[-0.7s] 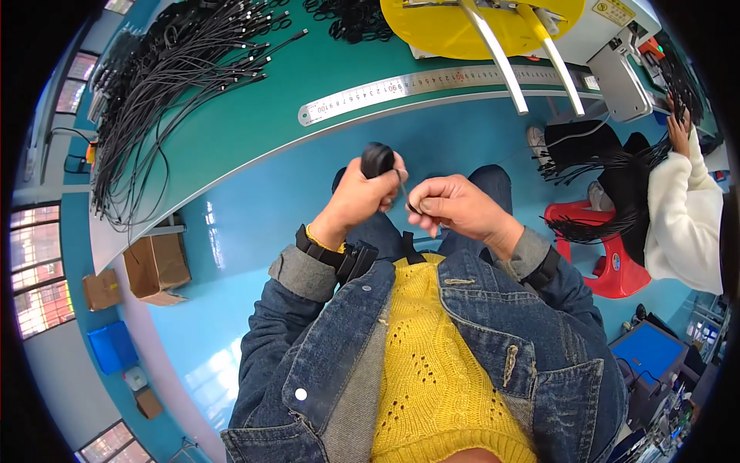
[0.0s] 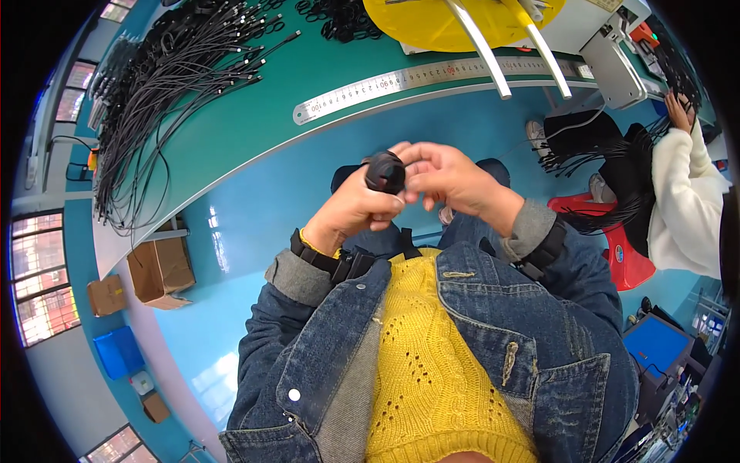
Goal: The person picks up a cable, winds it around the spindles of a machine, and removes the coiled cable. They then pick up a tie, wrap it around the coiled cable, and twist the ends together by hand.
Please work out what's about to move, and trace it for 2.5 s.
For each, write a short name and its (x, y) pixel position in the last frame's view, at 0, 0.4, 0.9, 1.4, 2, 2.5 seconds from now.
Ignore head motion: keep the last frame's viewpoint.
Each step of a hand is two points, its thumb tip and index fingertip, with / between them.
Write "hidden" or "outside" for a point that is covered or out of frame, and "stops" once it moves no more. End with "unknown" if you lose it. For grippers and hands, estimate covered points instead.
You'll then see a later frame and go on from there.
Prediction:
coiled black cable: (385, 172) (393, 192) (397, 193) (408, 194) (348, 164) (299, 143)
left hand: (400, 198)/(411, 188) (382, 167)/(424, 183) (398, 187)/(420, 191) (430, 221)/(416, 220) (417, 211)/(413, 210) (304, 151)/(297, 155)
right hand: (406, 194)/(392, 161) (411, 179)/(403, 162) (410, 182)/(416, 167) (410, 192)/(402, 177) (386, 187)/(401, 182) (402, 194)/(407, 197)

